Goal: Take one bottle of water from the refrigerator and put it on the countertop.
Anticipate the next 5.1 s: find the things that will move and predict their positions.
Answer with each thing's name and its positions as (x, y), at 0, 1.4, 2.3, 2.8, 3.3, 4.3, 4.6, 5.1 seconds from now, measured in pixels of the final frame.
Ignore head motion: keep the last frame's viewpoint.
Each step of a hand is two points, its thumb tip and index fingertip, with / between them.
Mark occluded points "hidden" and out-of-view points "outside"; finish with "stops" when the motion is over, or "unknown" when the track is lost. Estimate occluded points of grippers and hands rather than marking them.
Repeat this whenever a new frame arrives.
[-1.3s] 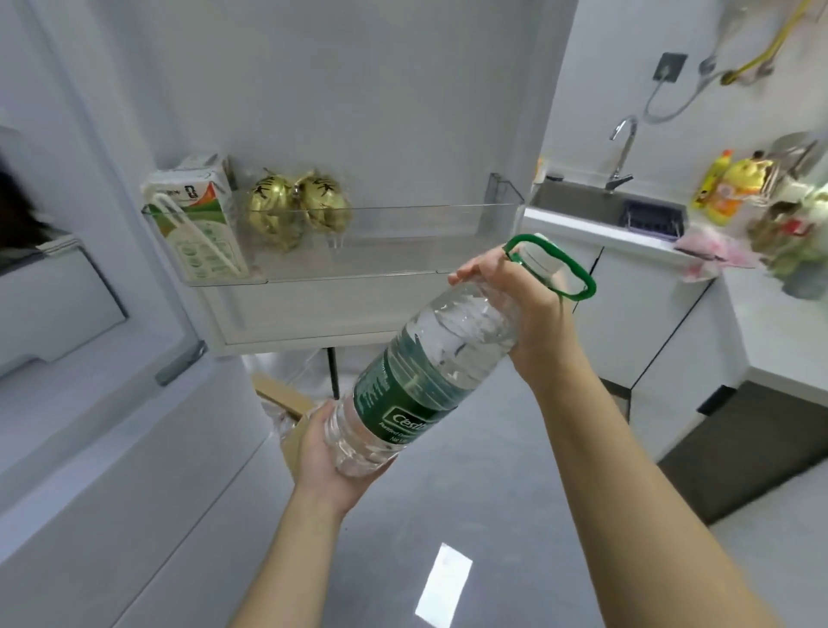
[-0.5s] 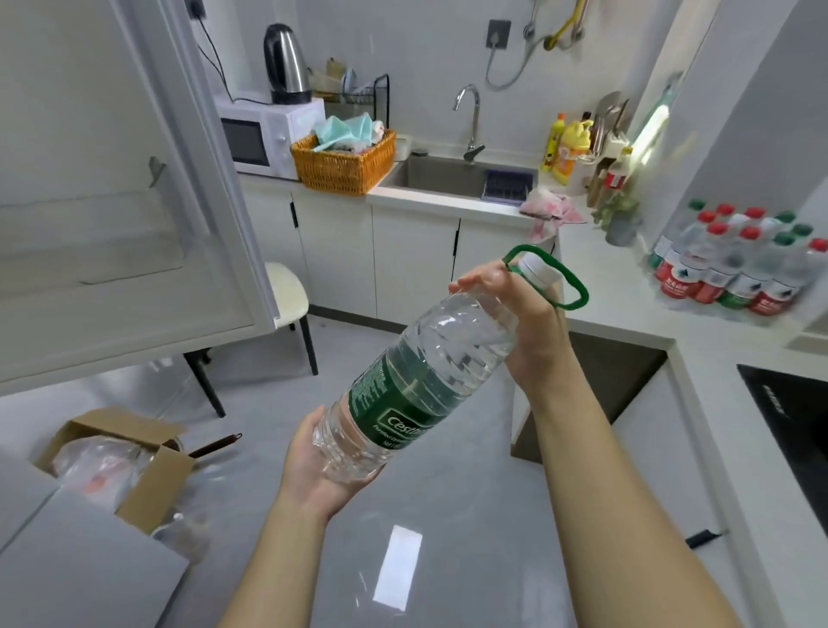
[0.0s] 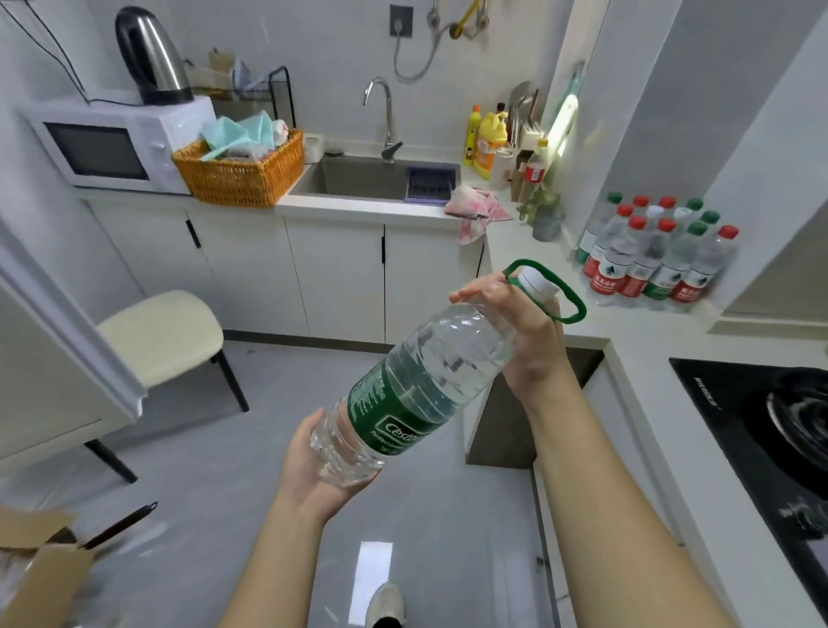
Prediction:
large green-label water bottle with handle: (422, 382) (615, 260) (671, 255) (704, 258) (729, 261) (725, 259) (730, 246) (727, 249)
left hand: (337, 411)/(367, 404) (562, 311)/(555, 304) (643, 320)/(623, 304) (663, 328)/(644, 309) (666, 324)/(662, 311) (690, 331)/(661, 311) (663, 318)/(649, 303) (565, 305)/(553, 281)
right hand: (479, 287)/(465, 295) (638, 205)/(642, 207) (678, 210)/(689, 206) (722, 210)/(730, 209) (750, 213)/(753, 219) (755, 209)/(767, 208) (724, 257)/(784, 237) (602, 297)/(631, 267)

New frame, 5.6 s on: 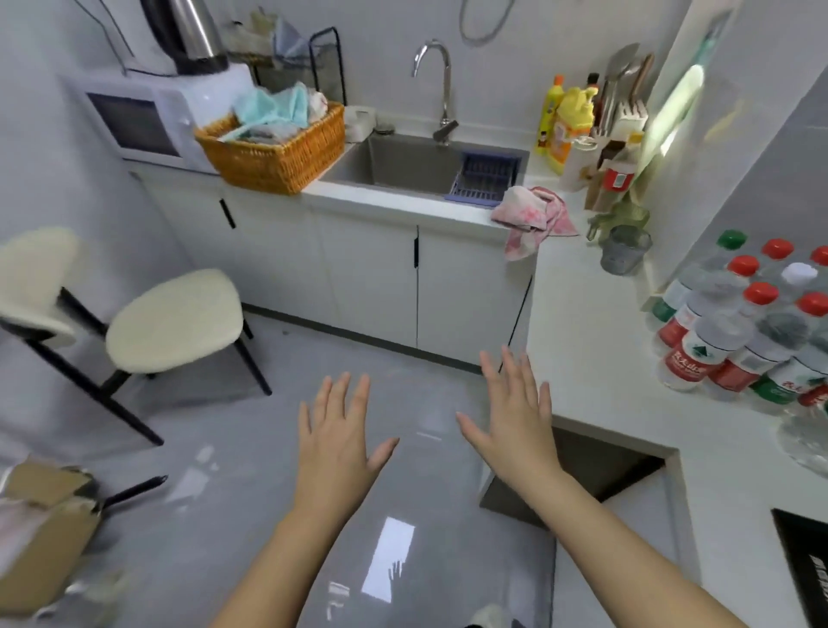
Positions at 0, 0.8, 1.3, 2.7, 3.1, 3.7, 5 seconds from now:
left hand: (396, 429)/(362, 371) outside outside unknown
right hand: (458, 408)/(486, 349) outside outside unknown

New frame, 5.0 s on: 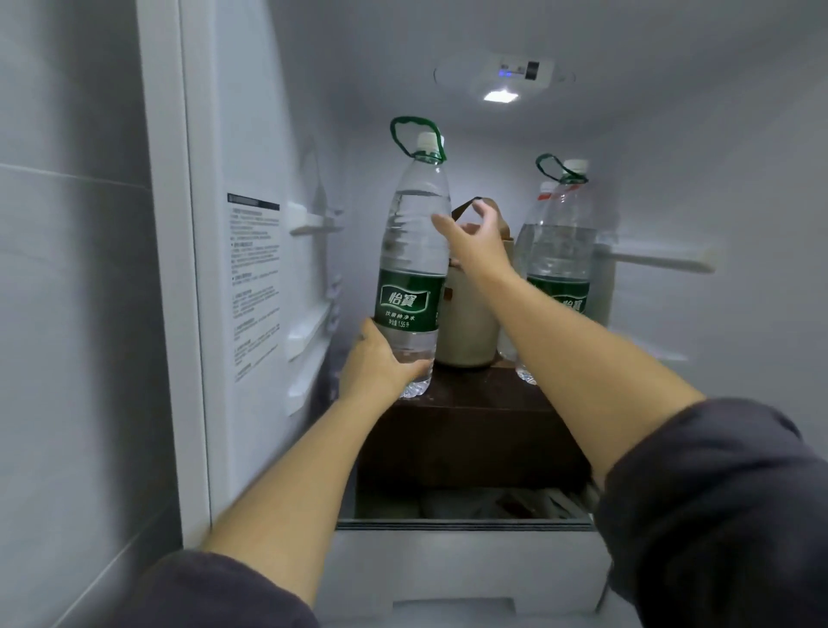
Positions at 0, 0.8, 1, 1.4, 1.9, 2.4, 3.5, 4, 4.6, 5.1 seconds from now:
large green-label water bottle with handle: (411, 274) (496, 297) (526, 313) (549, 465) (530, 590) (528, 566) outside hidden hidden hidden
left hand: (431, 363)/(381, 327) (454, 387)/(409, 321) (482, 407)/(445, 345) (493, 571)/(463, 489) outside/(467, 610) outside/(472, 554) outside/(482, 603) outside unknown
right hand: (431, 215)/(474, 204) (546, 200)/(554, 203) (596, 188)/(606, 188) (619, 359)/(617, 356) (571, 473)/(568, 481) (553, 461)/(555, 461) (600, 558)/(591, 550) unknown

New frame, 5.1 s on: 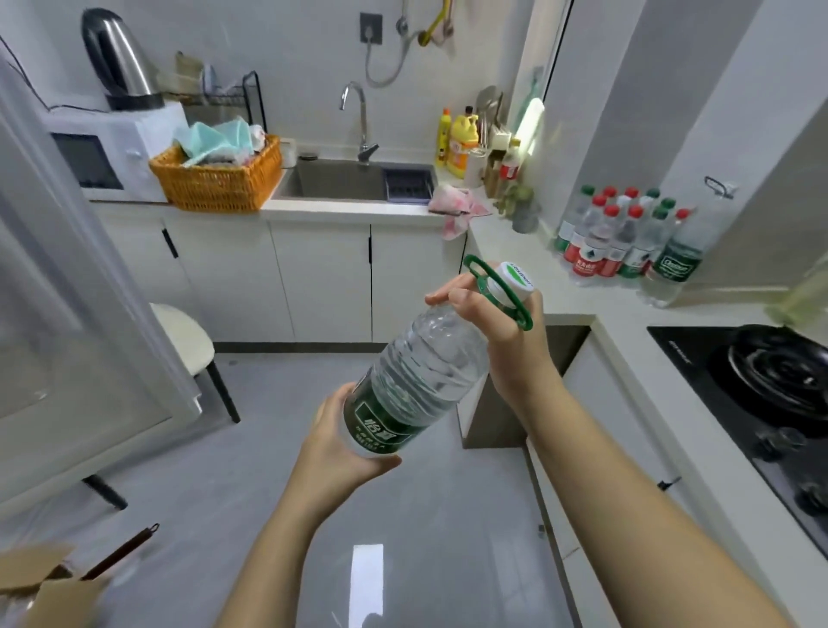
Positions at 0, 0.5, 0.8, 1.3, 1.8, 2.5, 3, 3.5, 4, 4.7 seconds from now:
large green-label water bottle with handle: (419, 373) (493, 306) (551, 286) (631, 262) (646, 246) (644, 246) (648, 247) stops
left hand: (402, 461)/(368, 385) (462, 389)/(441, 329) (519, 362)/(499, 305) (593, 329)/(580, 282) (633, 295)/(623, 267) (636, 298)/(624, 276) (638, 298)/(624, 275) (640, 296)/(622, 270) (638, 292)/(609, 281) (613, 297)/(595, 278)
right hand: (456, 296)/(440, 299) (533, 238)/(524, 249) (587, 230)/(576, 239) (667, 209)/(659, 215) (658, 206)/(662, 212) (650, 212)/(661, 202) (656, 209)/(663, 205) (663, 205)/(670, 206) (660, 202)/(671, 201) (658, 241)/(684, 228)

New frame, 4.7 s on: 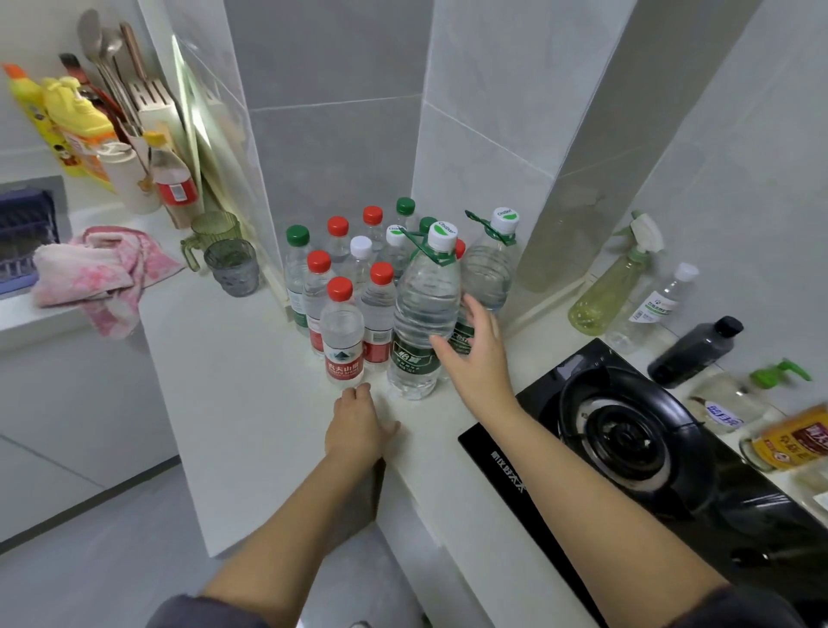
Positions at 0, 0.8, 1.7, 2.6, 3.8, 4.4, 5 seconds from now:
left hand: (399, 420)/(365, 382) outside unknown
right hand: (432, 336)/(463, 294) outside/(252, 577) unknown

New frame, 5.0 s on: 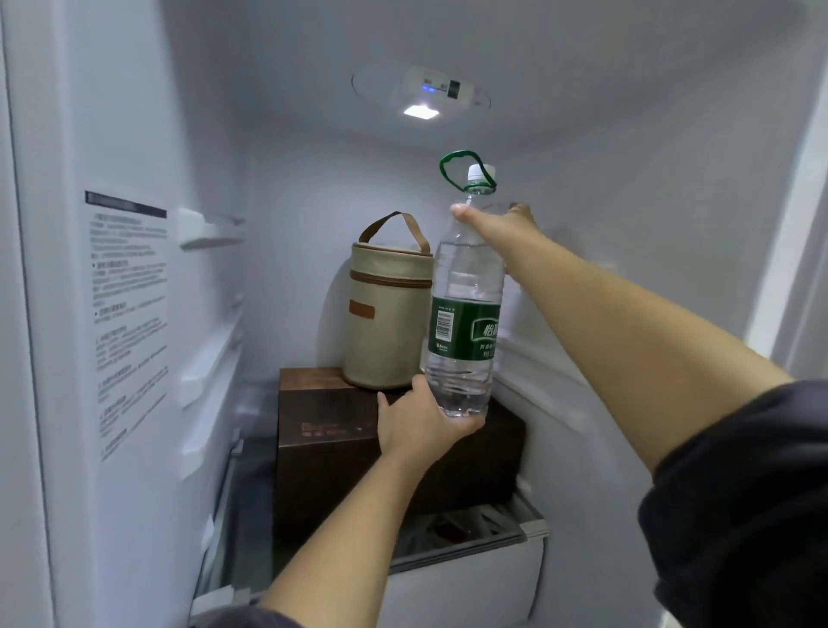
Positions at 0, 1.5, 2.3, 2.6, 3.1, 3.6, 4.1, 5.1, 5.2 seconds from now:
left hand: (485, 409)/(436, 391) outside unknown

